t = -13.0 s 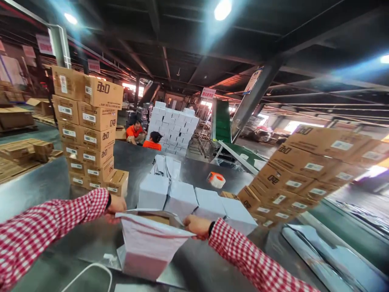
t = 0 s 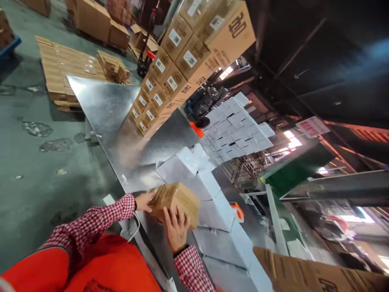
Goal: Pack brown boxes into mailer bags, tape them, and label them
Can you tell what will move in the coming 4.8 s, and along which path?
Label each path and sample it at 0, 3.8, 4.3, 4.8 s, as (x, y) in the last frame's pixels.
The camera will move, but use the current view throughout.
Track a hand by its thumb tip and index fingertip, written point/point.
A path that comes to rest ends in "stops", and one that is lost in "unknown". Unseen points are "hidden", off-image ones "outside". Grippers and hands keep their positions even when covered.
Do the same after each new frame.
brown cardboard box: (174, 204) hidden hidden (215, 248)
right hand: (166, 219)/(161, 210) outside outside outside/(257, 268)

